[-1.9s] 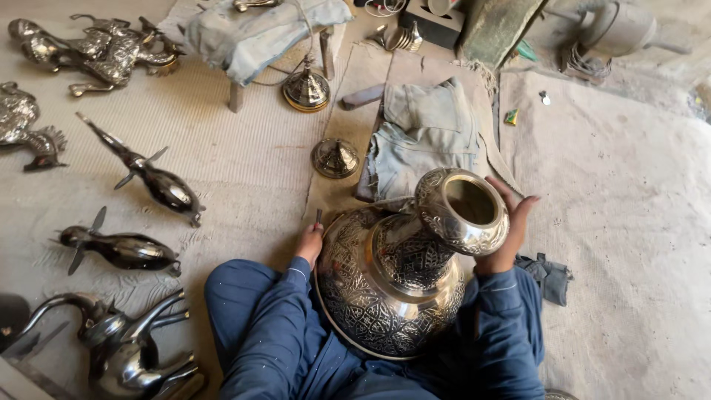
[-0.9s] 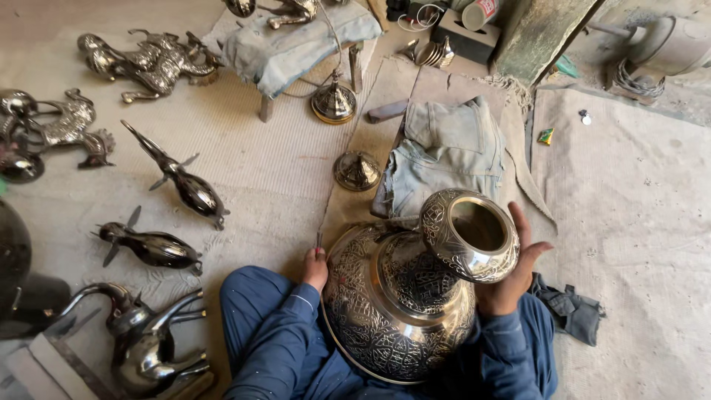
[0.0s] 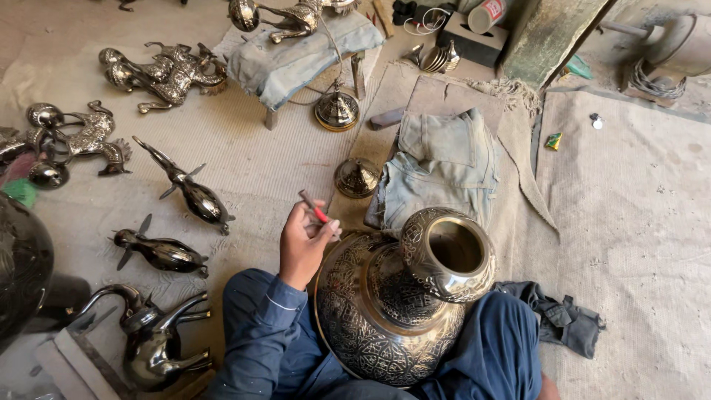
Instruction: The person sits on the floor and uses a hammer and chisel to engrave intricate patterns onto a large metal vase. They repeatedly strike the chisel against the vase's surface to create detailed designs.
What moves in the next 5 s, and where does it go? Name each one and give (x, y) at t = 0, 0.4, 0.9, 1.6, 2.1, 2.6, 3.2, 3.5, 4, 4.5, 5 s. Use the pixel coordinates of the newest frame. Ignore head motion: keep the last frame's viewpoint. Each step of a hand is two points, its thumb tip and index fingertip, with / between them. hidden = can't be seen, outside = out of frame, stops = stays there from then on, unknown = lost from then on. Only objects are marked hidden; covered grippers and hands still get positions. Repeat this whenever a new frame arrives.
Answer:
small chisel with red band: (320, 214) (408, 207) (468, 238) (486, 253) (495, 262) (500, 282) (503, 302) (496, 305) (503, 261) (505, 289) (502, 296)
wooden stick mallet: hidden (559, 346) (572, 310) (592, 267) (614, 298) (572, 329) (566, 361) (564, 374) (605, 321) (570, 337) (595, 367)
left hand: (332, 224)/(323, 209) (422, 228)/(417, 201) (473, 265)/(478, 211) (477, 279)/(504, 243) (480, 287)/(514, 255) (477, 301)/(520, 277) (473, 315)/(518, 307) (479, 314)/(523, 310) (486, 288)/(530, 255) (480, 304)/(531, 291) (470, 308)/(508, 311)
right hand: (519, 372)/(530, 376) (543, 365)/(557, 365) (548, 339)/(574, 315) (604, 313)/(624, 280) (601, 352)/(623, 321) (565, 367)/(568, 346) (549, 372)/(569, 376) (546, 371)/(576, 371) (560, 341)/(589, 332) (553, 370)/(574, 349) (549, 361)/(567, 362)

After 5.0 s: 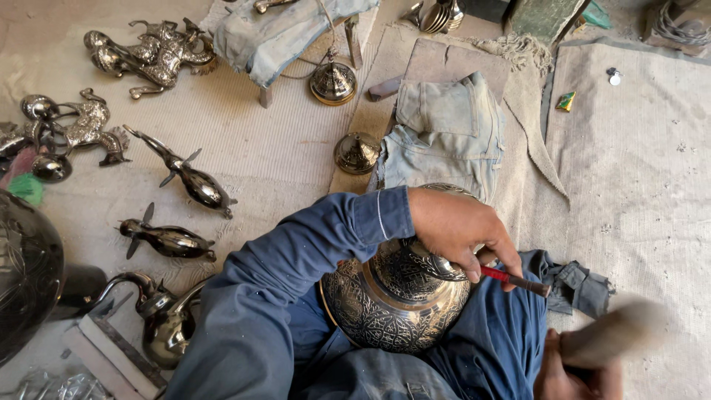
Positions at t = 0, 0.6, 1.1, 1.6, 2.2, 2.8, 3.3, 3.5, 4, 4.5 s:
small chisel with red band: (503, 277) (493, 242) (489, 243) (491, 267) (426, 226) (406, 233) (423, 227) (444, 222) (439, 222) (433, 228)
wooden stick mallet: (605, 339) (597, 270) (581, 271) (613, 315) (522, 199) (421, 185) (453, 198) (506, 184) (527, 187) (508, 187)
left hand: (470, 290)/(509, 293) (470, 267)/(501, 250) (468, 271)/(497, 248) (464, 284)/(502, 273) (440, 243)/(430, 223) (426, 245)/(409, 238) (442, 241)/(424, 222) (456, 243)/(451, 210) (455, 239)/(442, 212) (451, 242)/(432, 227)
right hand: (556, 333)/(576, 334) (587, 318)/(617, 291) (584, 320)/(609, 282) (572, 311)/(602, 314) (594, 217)/(578, 178) (527, 221)/(466, 162) (577, 208)/(505, 164) (617, 206)/(574, 164) (614, 185)/(578, 155) (596, 187)/(557, 161)

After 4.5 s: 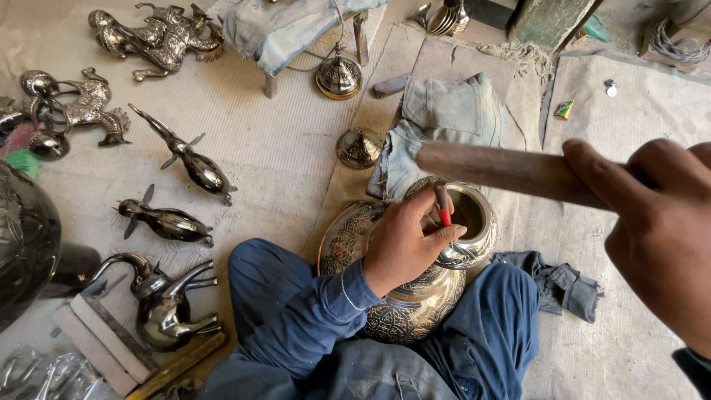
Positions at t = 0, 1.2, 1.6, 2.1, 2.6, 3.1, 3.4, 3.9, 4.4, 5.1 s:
small chisel with red band: (446, 216) (443, 249) (449, 212) (448, 209) (437, 224) (439, 225) (448, 224) (465, 216) (481, 221) (468, 210)
wooden stick mallet: (522, 176) (470, 230) (535, 195) (526, 155) (499, 199) (483, 193) (513, 197) (555, 188) (585, 214) (556, 244)
left hand: (462, 229)/(445, 214) (460, 251)/(453, 239) (461, 226)/(448, 199) (462, 224)/(448, 204) (455, 231)/(435, 224) (459, 233)/(440, 226) (465, 235)/(447, 220) (480, 239)/(466, 216) (486, 244)/(481, 217) (468, 236)/(480, 191)
right hand: (606, 177)/(571, 152) (590, 265)/(549, 211) (634, 220)/(604, 183) (614, 165)/(568, 144) (578, 215)/(534, 169) (582, 228)/(533, 173) (609, 213)/(561, 174) (642, 218)/(612, 185) (656, 231)/(641, 203) (616, 284)/(595, 242)

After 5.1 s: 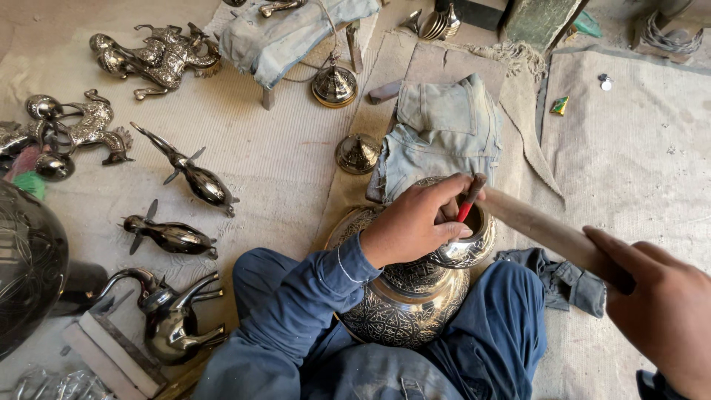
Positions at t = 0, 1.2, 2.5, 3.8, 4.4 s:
small chisel with red band: (465, 208) (458, 213) (468, 214) (465, 209) (501, 236)
wooden stick mallet: (555, 238) (567, 187) (594, 216) (565, 202) (629, 238)
left hand: (467, 233)/(476, 188) (469, 232)/(465, 199) (470, 237)/(478, 189) (471, 233)/(466, 192) (487, 258)/(519, 232)
right hand: (617, 274)/(594, 233) (639, 218)/(624, 182) (594, 268)/(625, 234) (560, 242)/(596, 227) (590, 290)/(616, 283)

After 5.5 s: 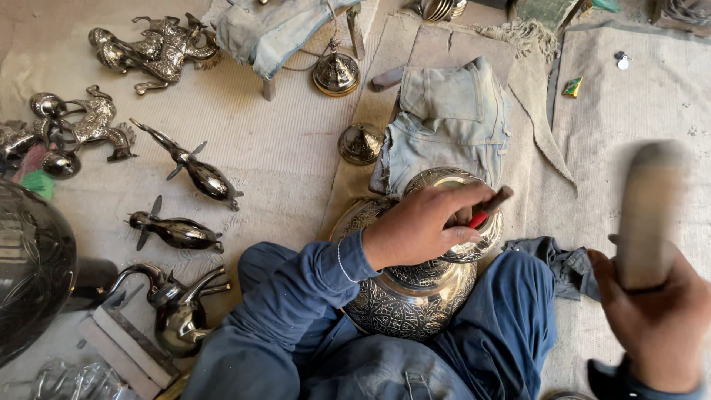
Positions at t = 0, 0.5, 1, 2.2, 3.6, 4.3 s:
small chisel with red band: (481, 217) (501, 235) (507, 253) (467, 215) (452, 215) (444, 229)
wooden stick mallet: (649, 220) (596, 248) (612, 299) (590, 186) (534, 177) (498, 184)
left hand: (480, 238)/(495, 190) (491, 258)/(520, 224) (482, 273)/(528, 249) (467, 239)/(475, 200) (466, 235)/(454, 211) (460, 239)/(444, 227)
right hand: (594, 266)/(619, 253) (613, 286)/(630, 283) (577, 305)/(592, 305) (631, 222)/(646, 201) (618, 189)/(609, 166) (597, 205)/(583, 160)

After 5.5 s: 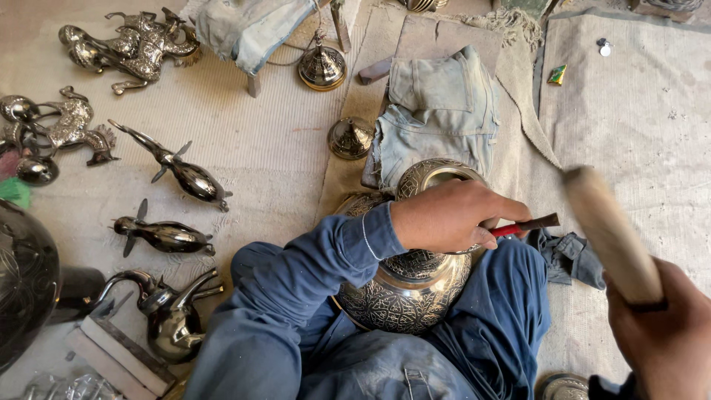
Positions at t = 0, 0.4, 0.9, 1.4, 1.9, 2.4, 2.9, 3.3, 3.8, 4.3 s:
small chisel with red band: (512, 230) (513, 235) (470, 216) (484, 229) (508, 253) (503, 255) (471, 220) (460, 223) (435, 226) hidden
wooden stick mallet: (613, 237) (591, 252) (571, 244) (630, 222) (588, 267) (639, 300) (590, 256) (582, 220) (504, 205) (484, 224)
left hand: (496, 252)/(532, 221) (493, 257)/(526, 232) (477, 237)/(484, 191) (484, 245)/(507, 208) (483, 272)/(528, 249) (480, 273)/(527, 249) (471, 245)/(491, 204) (468, 237)/(472, 197) (450, 238)/(437, 225) (445, 243)/(440, 229)
right hand: (609, 279)/(634, 283) (582, 289)/(605, 288) (548, 285)/(567, 275) (615, 264)/(637, 254) (569, 291)/(582, 303) (571, 289)/(582, 299) (554, 283)/(578, 284) (606, 248)/(618, 238) (599, 221)/(595, 190) (576, 233)/(572, 198)

